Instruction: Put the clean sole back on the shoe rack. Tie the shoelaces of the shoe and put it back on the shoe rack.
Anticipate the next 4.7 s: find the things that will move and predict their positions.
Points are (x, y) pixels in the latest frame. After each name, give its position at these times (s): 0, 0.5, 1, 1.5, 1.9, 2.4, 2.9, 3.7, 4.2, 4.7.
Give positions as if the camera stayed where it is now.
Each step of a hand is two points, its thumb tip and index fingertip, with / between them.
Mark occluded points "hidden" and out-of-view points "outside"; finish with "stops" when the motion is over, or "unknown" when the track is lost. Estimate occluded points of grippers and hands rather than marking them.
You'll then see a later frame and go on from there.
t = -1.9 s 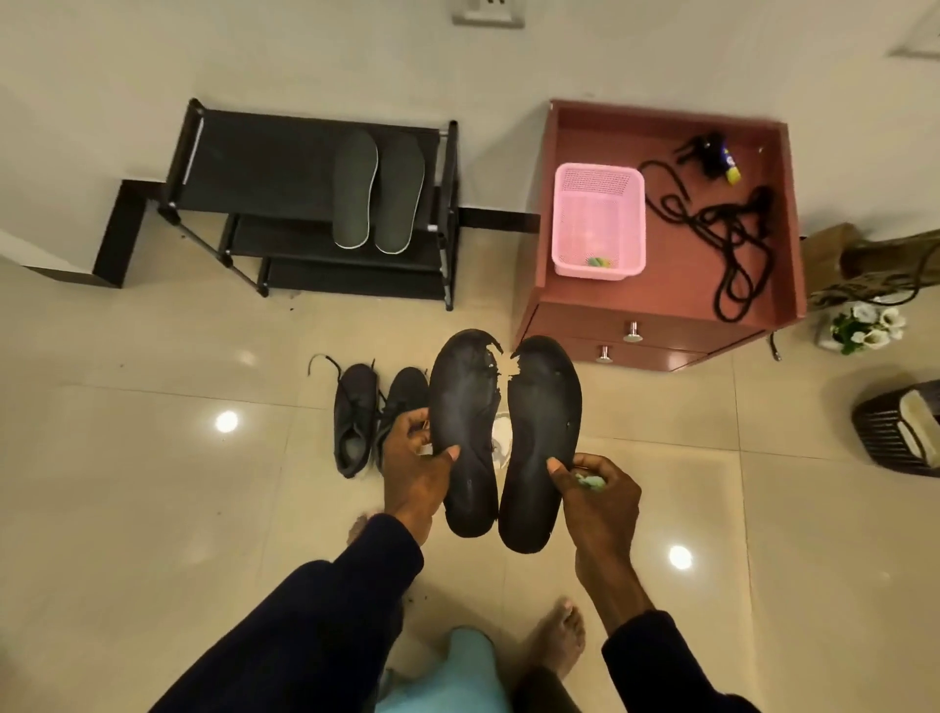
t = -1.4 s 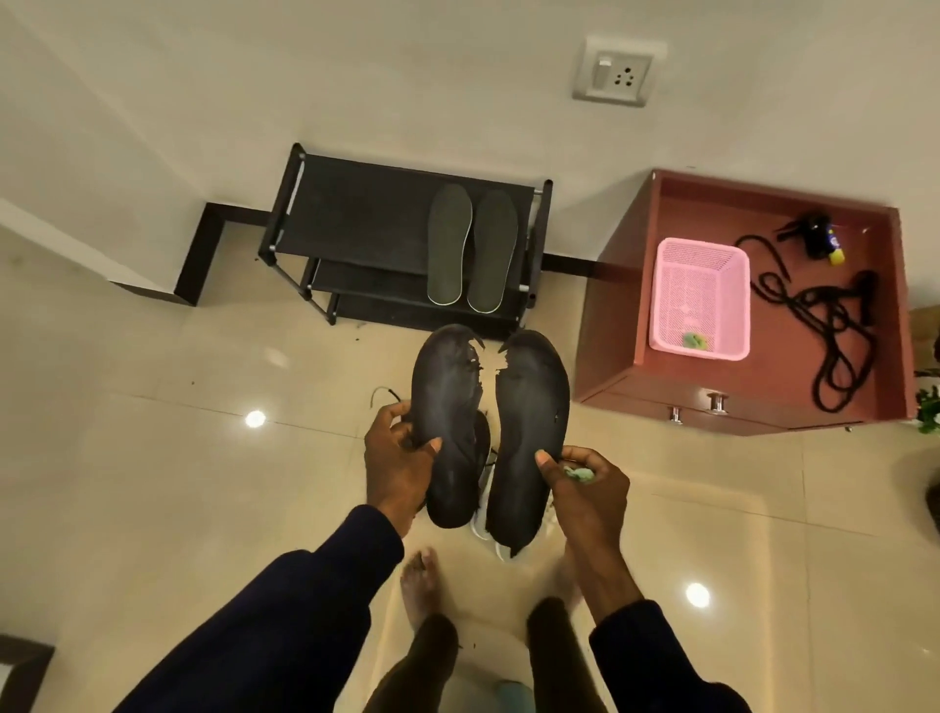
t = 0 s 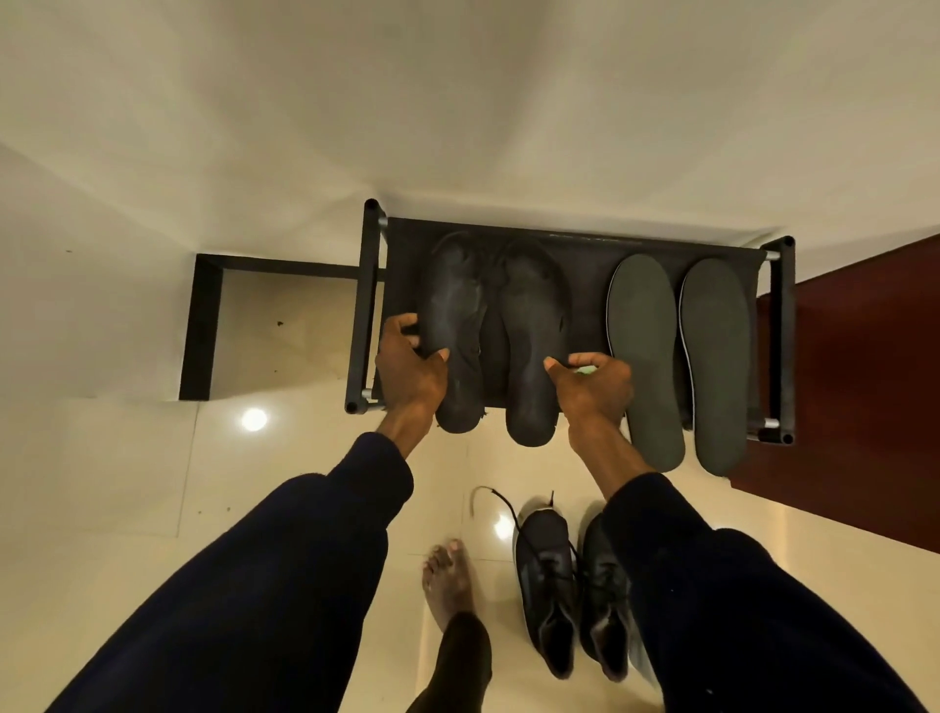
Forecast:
worn black insole: (454, 332) (436, 340) (436, 340) (436, 340) (436, 340) (436, 340) (436, 340) (436, 340) hidden hidden
worn black insole: (535, 343) (517, 351) (517, 351) (517, 351) (517, 351) (517, 351) (517, 351) (517, 351) hidden hidden
small crumpled green wipe: (585, 369) (603, 418) (756, 626) outside outside outside outside outside hidden hidden
left hand: (448, 352)/(416, 320) (467, 399)/(438, 376) (639, 639)/(626, 612) outside outside outside outside outside outside (717, 659)/(726, 647)
right hand: (549, 358)/(568, 359) (575, 416)/(583, 398) (759, 635)/(734, 598) outside outside outside outside outside outside/(808, 694) (737, 668)/(736, 652)

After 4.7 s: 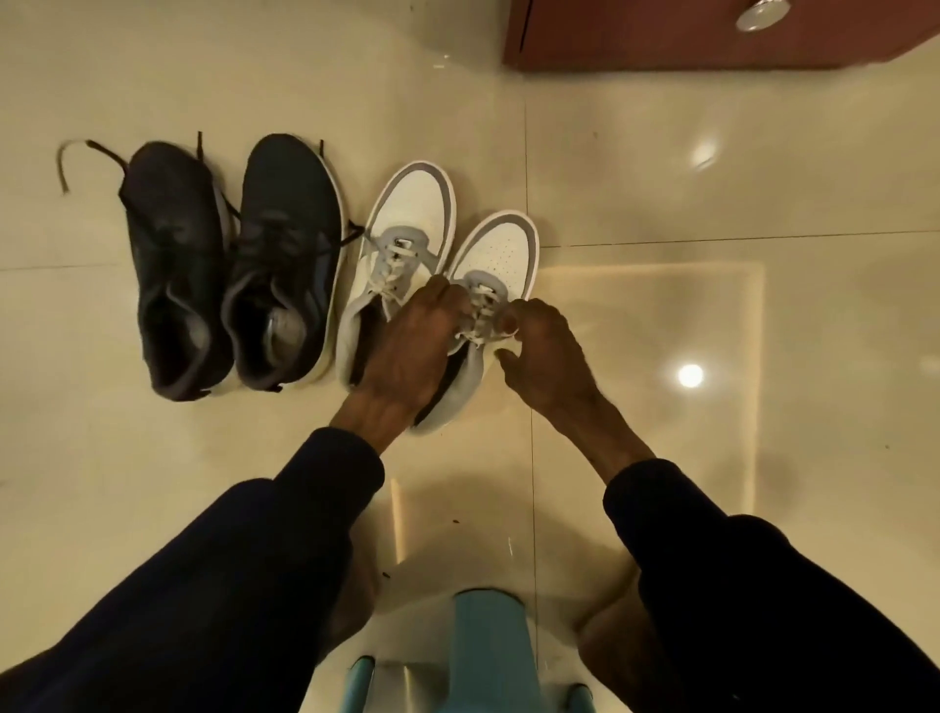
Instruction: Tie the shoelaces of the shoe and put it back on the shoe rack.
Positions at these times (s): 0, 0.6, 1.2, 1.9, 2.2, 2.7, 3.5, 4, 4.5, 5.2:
white and grey sneaker: (479, 312) (505, 357) (519, 356) (514, 397) (514, 391) (511, 386) stops
left hand: (448, 332)/(466, 313) (477, 348)/(497, 359) (516, 363)/(506, 364) (517, 337)/(526, 359) (520, 345)/(531, 358) (528, 353)/(543, 342) (543, 360)/(543, 340) (543, 360)/(535, 353) (535, 349)/(523, 346) (504, 309)/(494, 317)
right hand: (501, 356)/(498, 330) (552, 342)/(538, 362) (580, 336)/(576, 344) (598, 360)/(576, 353) (568, 364)/(563, 333) (564, 352)/(575, 340) (542, 363)/(562, 347) (545, 364)/(540, 355) (524, 386)/(546, 368) (555, 401)/(562, 397)

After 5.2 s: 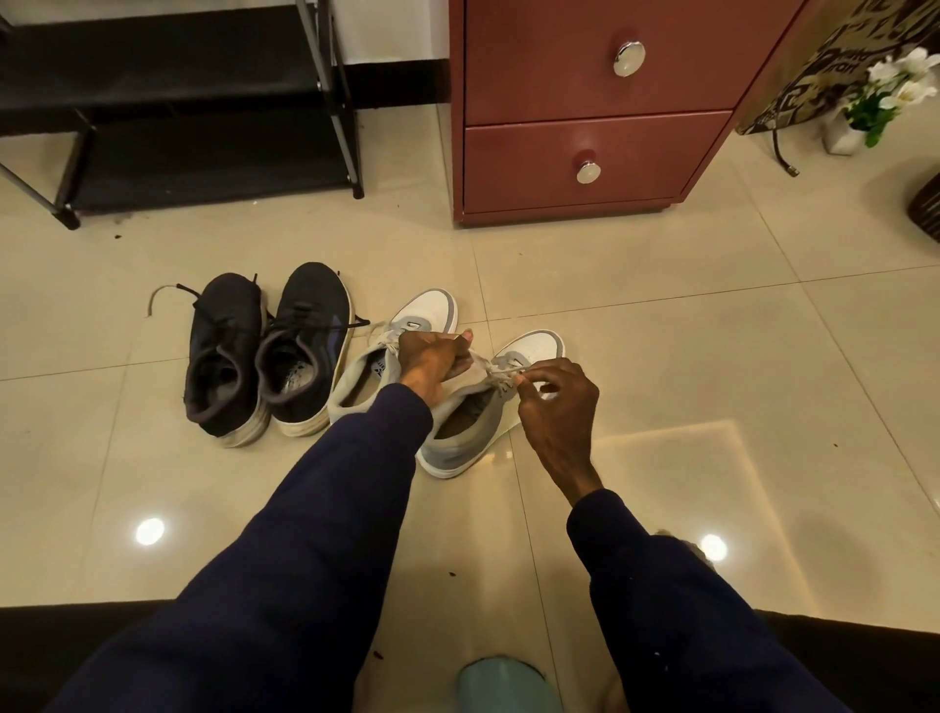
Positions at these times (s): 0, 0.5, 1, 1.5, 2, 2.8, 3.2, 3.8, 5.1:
white and grey sneaker: (489, 404) (492, 408) (505, 400) (505, 386) stops
white and grey sneaker: (388, 357) (388, 357) (388, 357) (390, 368) (403, 402) (409, 408) stops
left hand: (469, 336)/(463, 345) (462, 353)/(456, 371) (450, 354)/(453, 353) (356, 353)/(390, 336) (393, 365)/(388, 376) (386, 342)/(395, 368) (376, 334)/(396, 348) (405, 368)/(409, 356) (408, 364)/(401, 365)
right hand: (517, 383)/(521, 377) (525, 374)/(526, 373) (524, 355)/(522, 345) (394, 359)/(395, 355) (416, 388)/(418, 391) (432, 339)/(433, 368) (426, 340)/(413, 356) (417, 360)/(415, 351) (410, 366)/(409, 364)

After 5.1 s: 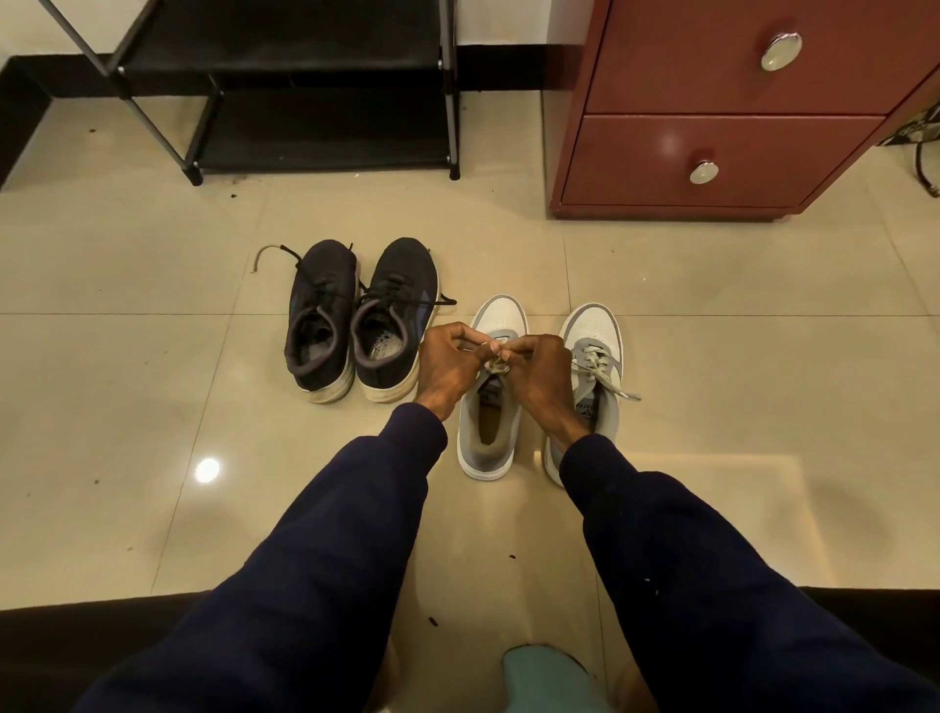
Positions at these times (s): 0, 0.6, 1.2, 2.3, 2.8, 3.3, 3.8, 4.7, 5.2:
white and grey sneaker: (592, 382) (592, 382) (592, 382) (590, 385) (556, 306) (512, 175) outside (346, 58) (362, 40)
white and grey sneaker: (492, 390) (492, 390) (492, 392) (496, 376) (491, 300) (429, 194) outside (288, 40) (292, 40)
left hand: (498, 347)/(490, 347) (495, 343)/(480, 349) (464, 346)/(453, 361) (509, 441)/(497, 431) (505, 357)/(499, 352) (419, 277)/(422, 250) (243, 44)/(240, 20) (286, 38)/(284, 15) (273, 108)/(273, 94)
right hand: (502, 349)/(500, 347) (491, 360)/(493, 355) (550, 378)/(549, 385) (586, 463)/(583, 448) (559, 384)/(559, 361) (521, 257)/(515, 224) outside (363, 64)/(354, 29) (339, 99)/(326, 45)

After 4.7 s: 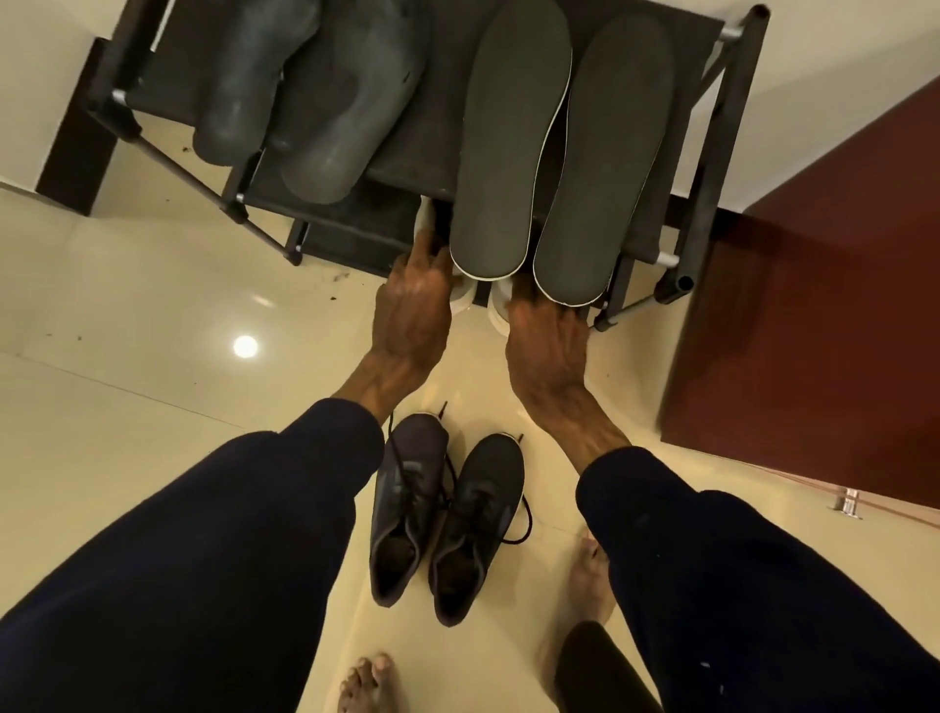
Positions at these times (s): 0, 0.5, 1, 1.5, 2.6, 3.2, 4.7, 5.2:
white and grey sneaker: (502, 306) (534, 296) stops
black sneaker: (477, 526) (477, 526) (477, 526) (477, 526) (567, 669) (558, 644) (567, 668) (566, 659)
left hand: (442, 285)/(445, 251) (416, 440)/(418, 417) (426, 558)/(431, 543) (447, 532)/(457, 522) (578, 637)/(576, 655) (582, 636)/(590, 637) (588, 661)/(588, 649) (589, 657)/(591, 655)
right hand: (522, 342)/(523, 305) (488, 439)/(491, 380) (478, 554)/(483, 537) (505, 560)/(507, 561) (625, 692)/(609, 690) (616, 637)/(603, 624) (594, 671)/(611, 664) (598, 660)/(590, 656)

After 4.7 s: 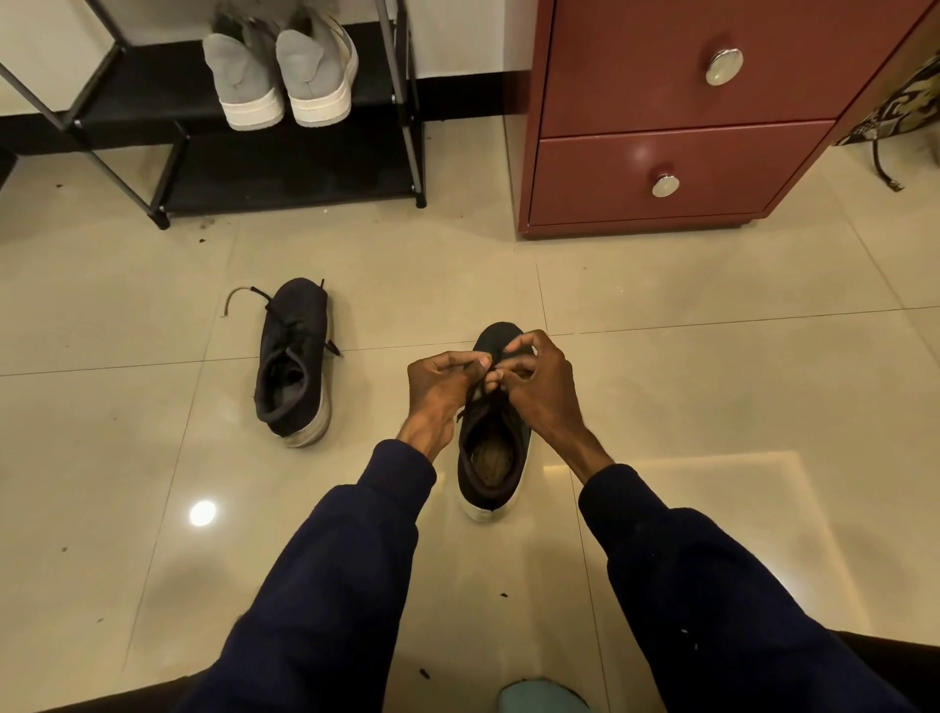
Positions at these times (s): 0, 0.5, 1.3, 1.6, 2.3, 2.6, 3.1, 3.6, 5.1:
left hand: (490, 365)/(488, 360) (494, 369)/(496, 368) (485, 382)/(476, 391) (453, 376)/(460, 380) (502, 385)/(504, 377) (490, 366)/(497, 367) (482, 345)/(484, 337) (429, 326)/(445, 320) (462, 353)/(491, 355)
right hand: (501, 373)/(508, 351) (507, 374)/(496, 371) (495, 389)/(496, 386) (530, 374)/(535, 372) (514, 364)/(514, 362) (523, 363)/(516, 353) (505, 368)/(499, 366) (491, 357)/(489, 343) (517, 347)/(501, 346)

